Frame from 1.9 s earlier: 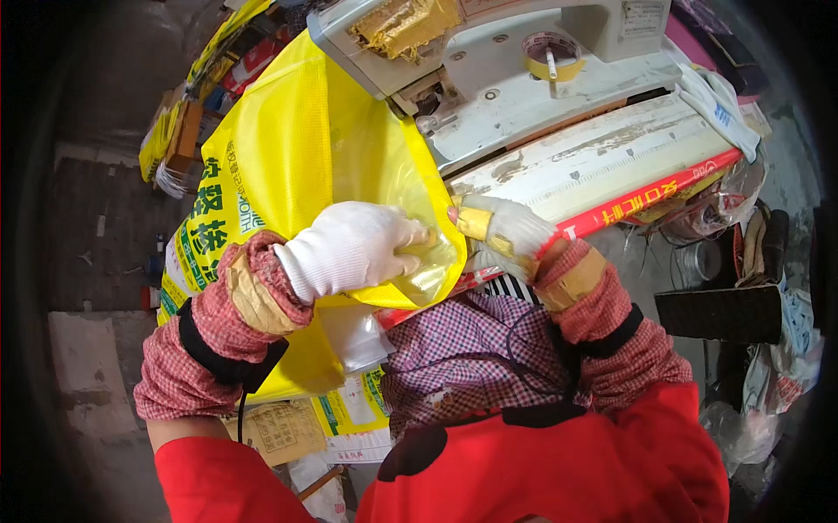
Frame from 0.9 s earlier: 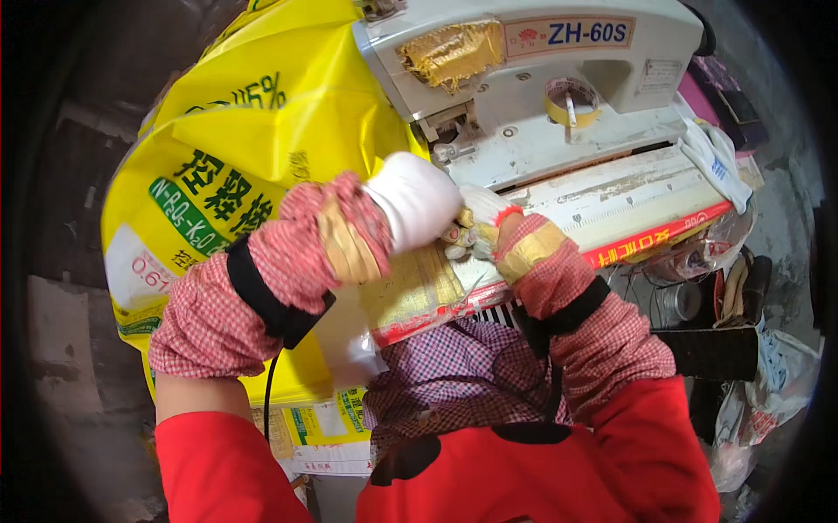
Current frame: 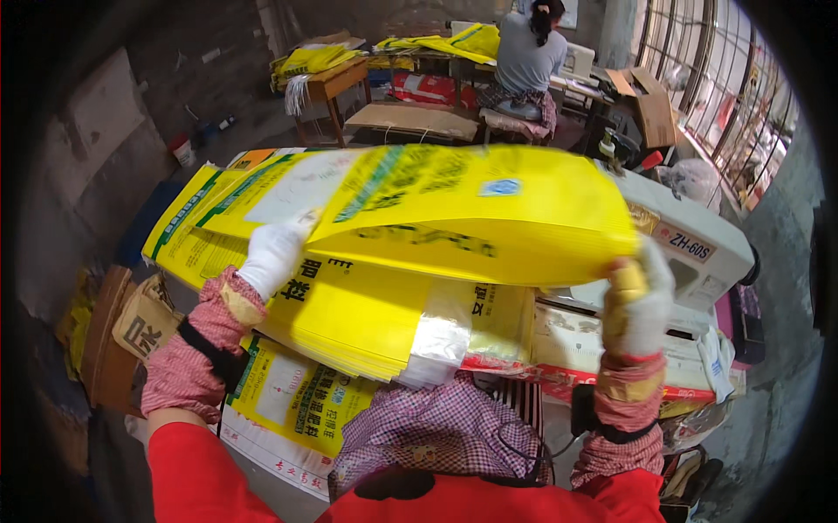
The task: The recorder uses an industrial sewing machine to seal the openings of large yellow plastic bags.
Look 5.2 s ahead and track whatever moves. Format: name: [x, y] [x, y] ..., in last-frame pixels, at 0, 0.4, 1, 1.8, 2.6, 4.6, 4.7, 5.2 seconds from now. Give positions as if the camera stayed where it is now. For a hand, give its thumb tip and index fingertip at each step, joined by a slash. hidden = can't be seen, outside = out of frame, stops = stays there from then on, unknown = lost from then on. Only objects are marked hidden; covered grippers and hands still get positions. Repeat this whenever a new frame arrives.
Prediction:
yellow printed plastic bag: [419, 209] [386, 223] [338, 297] [352, 244] [350, 298] [258, 406] [279, 385] [279, 385]
left hand: [309, 238]/[322, 211] [278, 241]/[272, 243] [321, 223]/[329, 207] [511, 225]/[488, 221] [290, 390]/[302, 379] [350, 459]/[343, 457] [344, 453]/[338, 450] [345, 423]/[345, 417]
right hand: [597, 259]/[597, 250] [536, 318]/[534, 296] [483, 273]/[485, 263] [427, 289]/[429, 282] [496, 278]/[489, 258] [406, 404]/[393, 391] [403, 407]/[392, 396] [393, 422]/[383, 408]

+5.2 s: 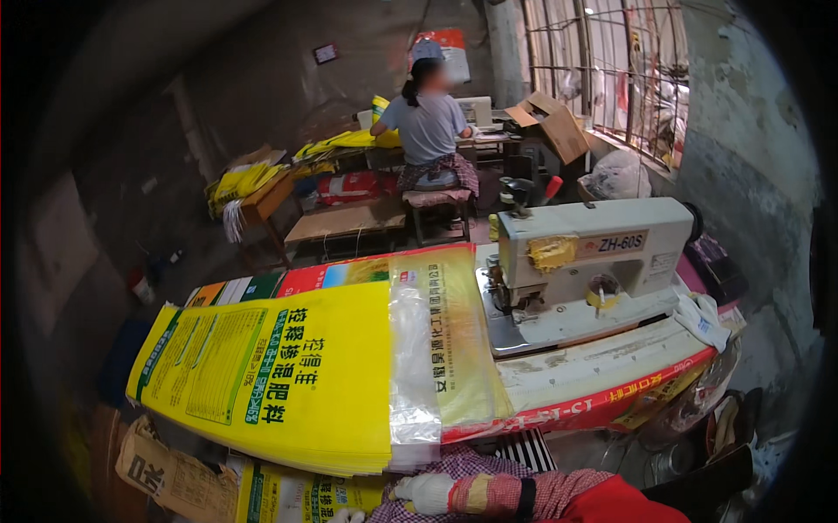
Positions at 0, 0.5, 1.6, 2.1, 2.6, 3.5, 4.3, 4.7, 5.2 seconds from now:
yellow printed plastic bag: [275, 369] [275, 369] [287, 374] [287, 378] [274, 379] [281, 377] [271, 402] [289, 370] [344, 382]
left hand: [364, 521]/[362, 516] [392, 406]/[386, 397] [411, 447]/[407, 442] [414, 493]/[415, 483] [353, 393]/[350, 394] [289, 431]/[274, 427] [344, 293]/[351, 285] [368, 209]/[371, 201] [428, 215]/[424, 215]
right hand: [407, 507]/[393, 498] [423, 516]/[406, 507] [441, 391]/[436, 406] [419, 380]/[419, 383] [401, 396]/[410, 394] [366, 325]/[355, 328] [318, 402]/[310, 392] [353, 469]/[353, 459] [474, 435]/[478, 429]

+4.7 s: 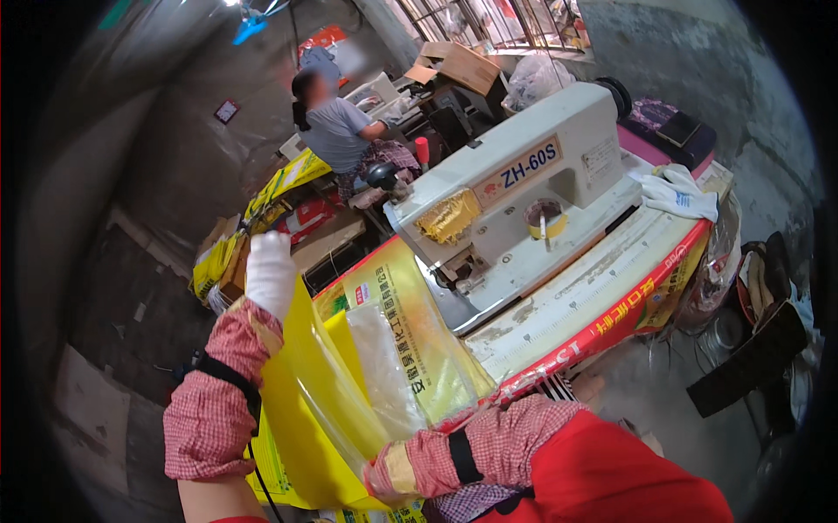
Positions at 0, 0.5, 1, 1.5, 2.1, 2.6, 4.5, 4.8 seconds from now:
yellow printed plastic bag: [308, 418] [362, 406] [370, 411] [362, 410] [437, 419] [416, 415] [374, 390] [354, 280]
left hand: [281, 263]/[280, 255] [331, 239]/[331, 240] [343, 243]/[341, 242] [337, 239]/[332, 235] [424, 283]/[429, 280] [427, 289]/[431, 283] [481, 339]/[487, 346] [475, 375]/[448, 356]
right hand: [377, 487]/[376, 477] [470, 419]/[474, 410] [436, 376]/[437, 342] [401, 386]/[405, 377] [521, 394]/[512, 383] [520, 387]/[516, 372] [451, 318]/[449, 314] [456, 316]/[456, 309]

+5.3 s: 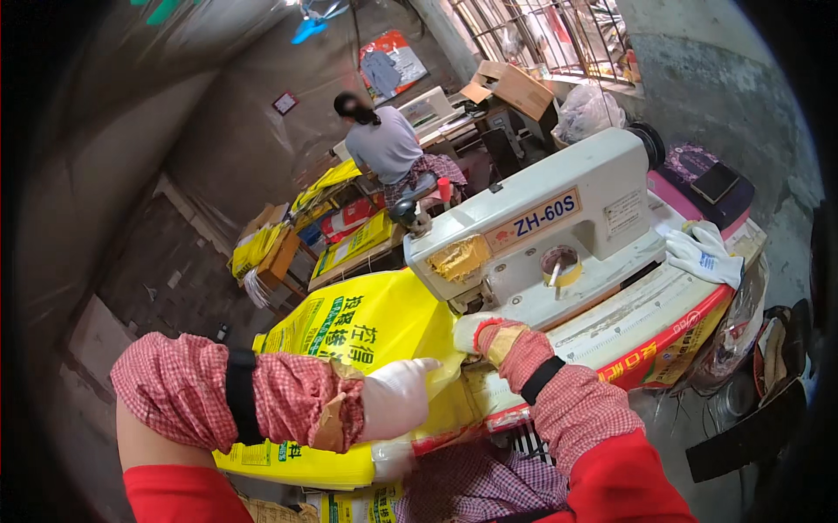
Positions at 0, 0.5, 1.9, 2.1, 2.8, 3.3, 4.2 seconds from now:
yellow printed plastic bag: [360, 333] [370, 338] [342, 351] [336, 354] [377, 354] [381, 323] [374, 342]
left hand: [389, 407]/[389, 397] [401, 426]/[411, 423] [460, 480]/[459, 467] [460, 480]/[457, 467] [439, 481]/[432, 472] [386, 424]/[382, 416] [429, 467]/[425, 465]
right hand: [454, 344]/[458, 340] [451, 347]/[457, 344] [446, 353]/[442, 342] [443, 387]/[437, 380] [458, 347]/[472, 356] [454, 379]/[456, 372] [451, 349]/[439, 349]

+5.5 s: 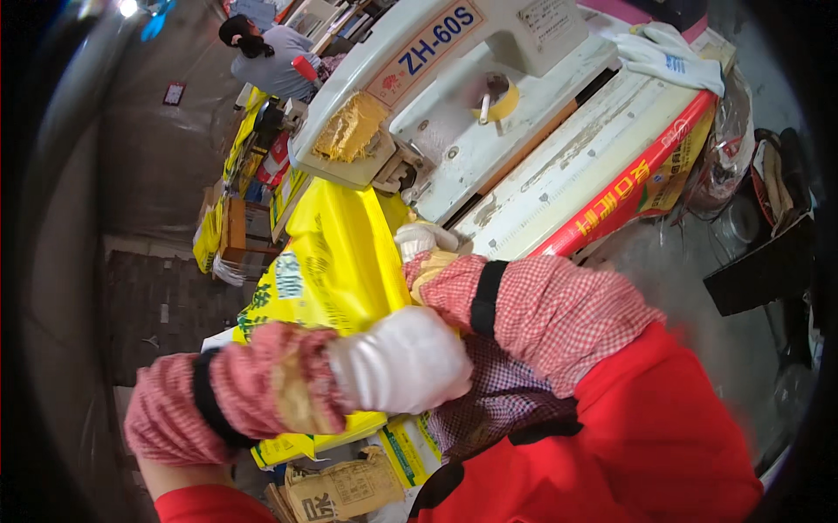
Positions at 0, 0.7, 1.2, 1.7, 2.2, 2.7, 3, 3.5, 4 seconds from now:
yellow printed plastic bag: [321, 268] [306, 267] [310, 280] [307, 275] [291, 264] [266, 261] [259, 270] [291, 323] [321, 384]
left hand: [448, 392]/[431, 380] [409, 295]/[401, 285] [409, 266]/[403, 241] [419, 288]/[421, 271] [420, 262]/[408, 245] [363, 295]/[358, 294] [222, 351]/[182, 338] [303, 378]/[298, 361] [310, 443]/[302, 432]
right hand: [396, 275]/[401, 264] [447, 266]/[448, 244] [441, 222]/[441, 234] [419, 240]/[434, 249] [418, 233]/[426, 248] [413, 259]/[407, 229] [363, 245]/[362, 235] [370, 281]/[362, 274] [327, 303]/[306, 288]

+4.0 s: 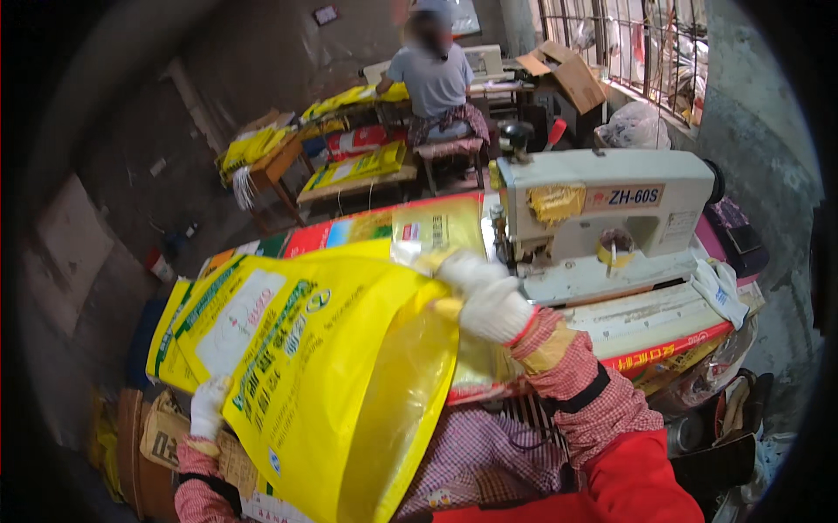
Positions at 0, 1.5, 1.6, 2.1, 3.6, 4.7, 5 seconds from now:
yellow printed plastic bag: [314, 360] [320, 364] [309, 359] [307, 364] [309, 371] [276, 444] [299, 493]
left hand: [228, 397]/[227, 381] [240, 398]/[240, 390] [242, 398]/[241, 391] [227, 439]/[220, 431] [266, 461]/[278, 457] outside outside
right hand: [435, 300]/[425, 273] [414, 380]/[406, 367] [380, 342]/[378, 332] [446, 396]/[450, 396] [449, 357]/[429, 312] [427, 444]/[398, 438] [383, 453]/[373, 452]

